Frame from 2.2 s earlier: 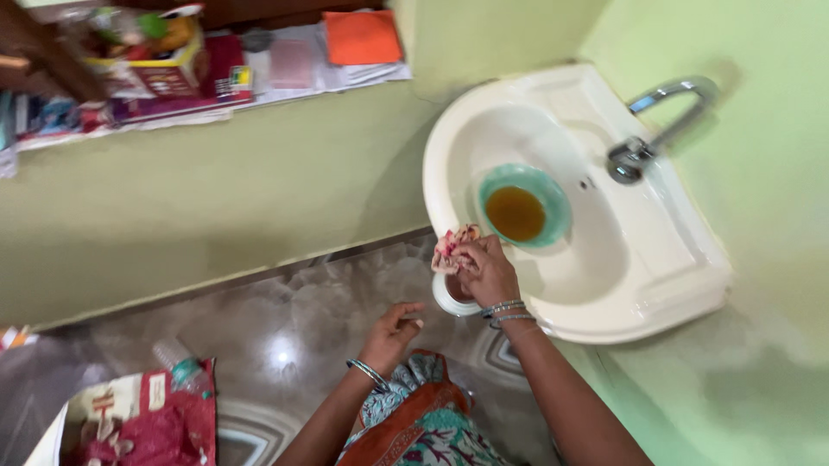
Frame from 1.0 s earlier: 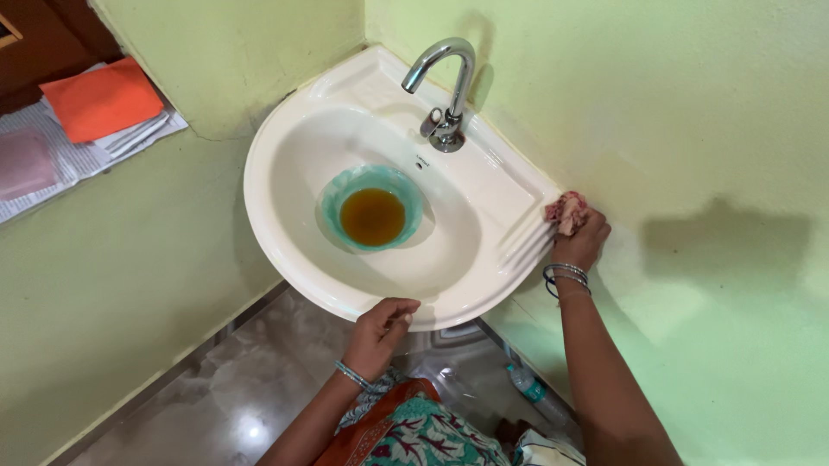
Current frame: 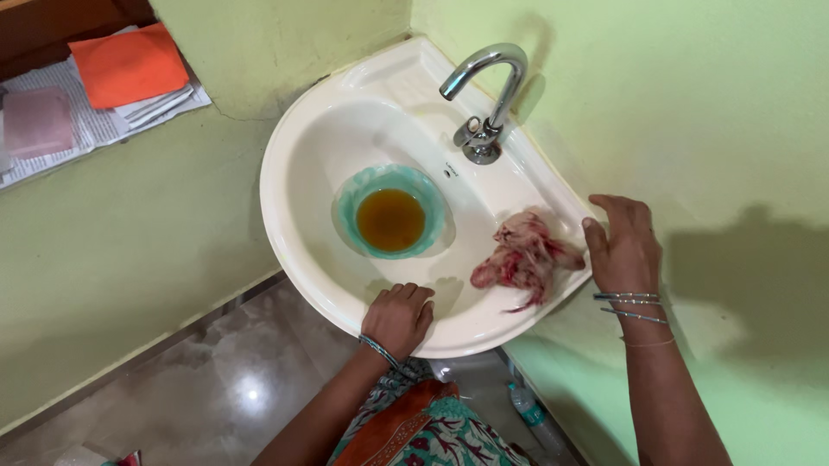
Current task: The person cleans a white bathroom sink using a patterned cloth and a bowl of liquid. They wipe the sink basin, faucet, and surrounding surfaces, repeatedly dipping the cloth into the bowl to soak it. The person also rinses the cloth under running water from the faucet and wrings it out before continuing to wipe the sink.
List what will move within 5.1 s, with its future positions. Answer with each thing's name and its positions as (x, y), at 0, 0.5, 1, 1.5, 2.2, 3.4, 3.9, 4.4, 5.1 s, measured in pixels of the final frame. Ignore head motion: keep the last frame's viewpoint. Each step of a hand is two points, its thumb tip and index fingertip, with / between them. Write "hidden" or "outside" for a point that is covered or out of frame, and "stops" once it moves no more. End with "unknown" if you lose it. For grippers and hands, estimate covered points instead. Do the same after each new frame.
pink and red patterned cloth: (523, 256) (524, 200) (516, 215) (477, 295) (550, 206) (491, 247) (549, 244) (604, 205) (554, 217)
left hand: (429, 306)/(429, 296) (435, 308)/(432, 300) (437, 313)/(425, 303) (434, 310)/(422, 300) (433, 313)/(426, 302) (433, 314)/(419, 309) (434, 318)/(421, 313) stops
right hand: (585, 231)/(591, 206) (474, 237)/(499, 189) (523, 224)/(524, 188) (479, 305)/(486, 281) (567, 222)/(571, 193) (495, 258)/(491, 237) (586, 216)/(569, 200) (712, 125)/(704, 122) (571, 191)/(578, 176)

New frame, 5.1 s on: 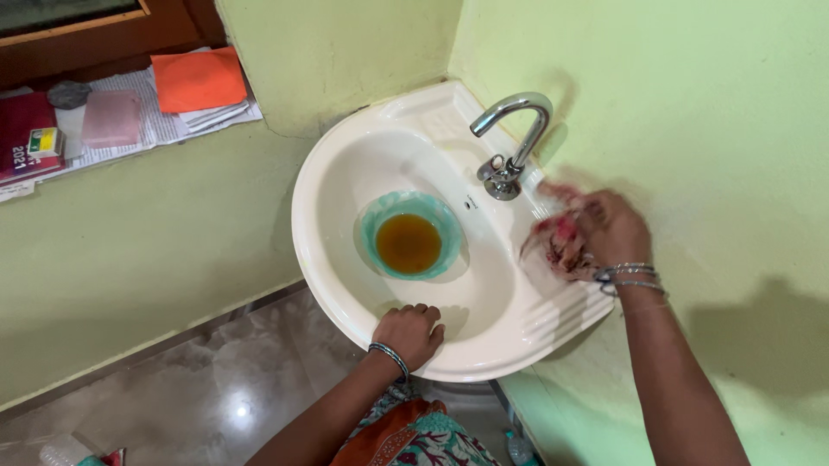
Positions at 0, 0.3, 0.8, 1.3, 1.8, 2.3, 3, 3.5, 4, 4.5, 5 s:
pink and red patterned cloth: (561, 238) (539, 200) (530, 199) (553, 203) (522, 206) (530, 239) (454, 121) (401, 131) (324, 184) (310, 167) (415, 109)
left hand: (440, 329)/(431, 323) (443, 326)/(432, 323) (447, 332)/(437, 329) (449, 333)/(438, 329) (445, 327)/(434, 324) (444, 332)/(444, 324) (326, 233)/(331, 216) (315, 249)/(303, 190) (275, 211)/(269, 165) (263, 181)/(269, 173) (268, 196)/(276, 184)
right hand: (579, 216)/(586, 203) (542, 186)/(540, 146) (532, 171)/(530, 145) (521, 214)/(525, 176) (527, 242)/(517, 210) (485, 208)/(481, 183) (429, 145)/(457, 123) (392, 149)/(389, 125) (300, 201)/(279, 167) (338, 150)/(339, 135) (419, 96)/(436, 86)

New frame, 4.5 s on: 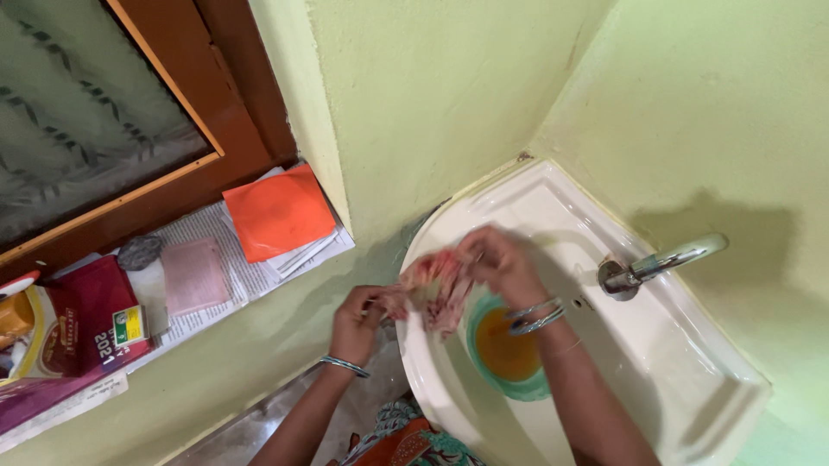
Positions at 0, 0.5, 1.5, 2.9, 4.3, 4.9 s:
pink and red patterned cloth: (434, 285) (503, 176) (430, 242) (671, 432) (681, 353) (709, 410)
left hand: (380, 300)/(384, 290) (392, 321)/(397, 306) (417, 294)/(408, 255) outside (595, 443)/(570, 396) (595, 442)/(568, 396)
right hand: (466, 266)/(467, 251) (509, 164)/(523, 149) (426, 281)/(420, 256) (686, 452)/(686, 446) (648, 384)/(643, 371) (690, 424)/(710, 408)

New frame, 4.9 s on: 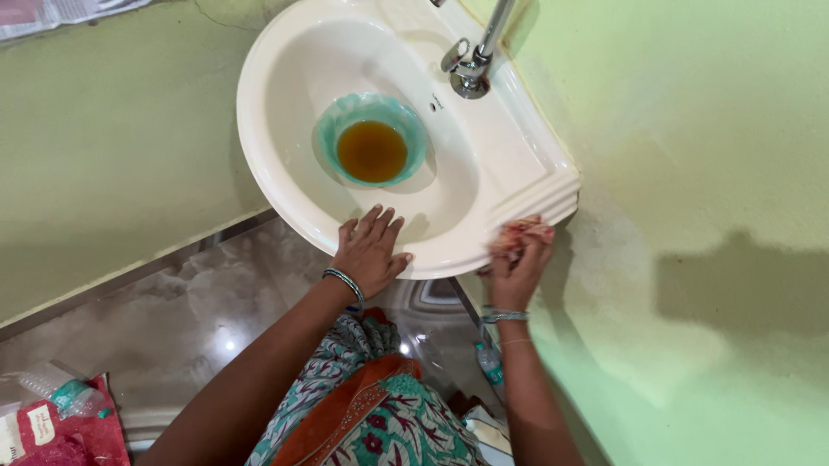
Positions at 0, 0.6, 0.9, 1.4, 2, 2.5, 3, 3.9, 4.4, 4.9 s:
pink and red patterned cloth: (521, 237) (543, 214) (424, 236) (409, 222) (303, 191) (373, 106) (294, 152) (410, 223) (422, 225) (420, 226)
green plastic bowl: (372, 141) (372, 141) (372, 141) (372, 141) (372, 141) (372, 141) (372, 141) (369, 162) (358, 47) (410, 9)
left hand: (409, 257)/(397, 219) (405, 258)/(395, 222) (400, 254)/(394, 209) (327, 256)/(310, 211) (228, 247)/(207, 206) (189, 221)/(174, 182) (203, 184)/(197, 154) (325, 161)/(326, 145) (315, 71)/(307, 56) (373, 36)/(363, 36)
right hand: (503, 251)/(521, 234) (535, 220)/(553, 202) (434, 263)/(429, 240) (412, 232)/(418, 225) (293, 190)/(306, 187) (385, 81)/(391, 80) (288, 170)/(295, 154) (399, 250)/(399, 238) (393, 250)/(396, 236) (389, 253)/(396, 237)

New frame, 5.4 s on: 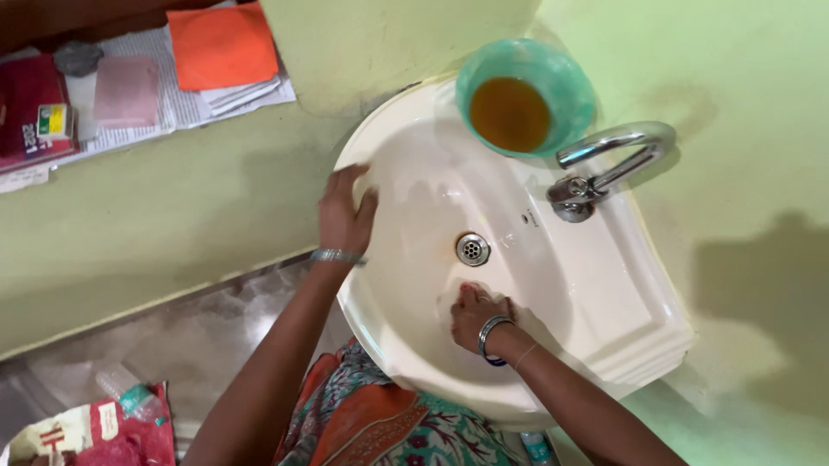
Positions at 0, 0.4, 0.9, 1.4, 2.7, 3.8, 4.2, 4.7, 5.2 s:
pink and red patterned cloth: (479, 298) (406, 236) (454, 204) (475, 345) (492, 225) (461, 201) (474, 224) (443, 330) (491, 325)
left hand: (371, 193)/(361, 168) (383, 277)/(351, 236) (379, 281)/(353, 240) (370, 283)/(346, 242) (387, 287)/(382, 257) (387, 280)/(387, 266) (388, 277)/(388, 268) (390, 275)/(389, 259) (390, 280)/(389, 261)
right hand: (455, 333)/(455, 312) (398, 247)/(397, 244) (442, 216)/(437, 194) (479, 361)/(491, 359) (489, 241)/(480, 222) (456, 217)/(454, 212) (471, 237)/(474, 224) (460, 342)/(448, 339) (623, 280)/(641, 273)

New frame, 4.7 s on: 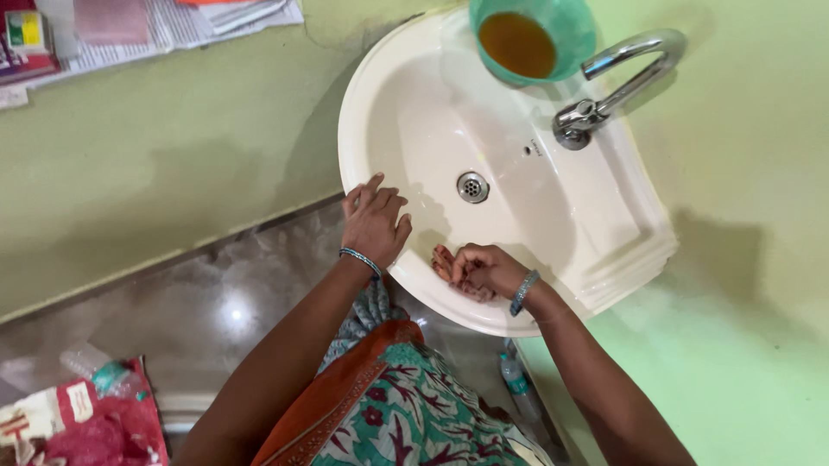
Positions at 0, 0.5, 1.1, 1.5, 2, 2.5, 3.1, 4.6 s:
pink and red patterned cloth: (456, 272) (538, 222) (479, 214) (429, 201) (446, 243) (429, 100) (486, 200) (412, 109)
left hand: (407, 217)/(404, 203) (405, 224)/(402, 207) (401, 224)/(400, 207) (400, 225)/(400, 202) (411, 213)/(405, 183) (401, 228)/(401, 187) (385, 226)/(389, 188) (390, 265)/(358, 189)
right hand: (473, 281)/(462, 279) (661, 167)/(678, 157) (527, 224)/(528, 198) (409, 237)/(406, 207) (452, 280)/(441, 258) (420, 133)/(414, 120) (490, 239)/(489, 223) (417, 106)/(423, 90)

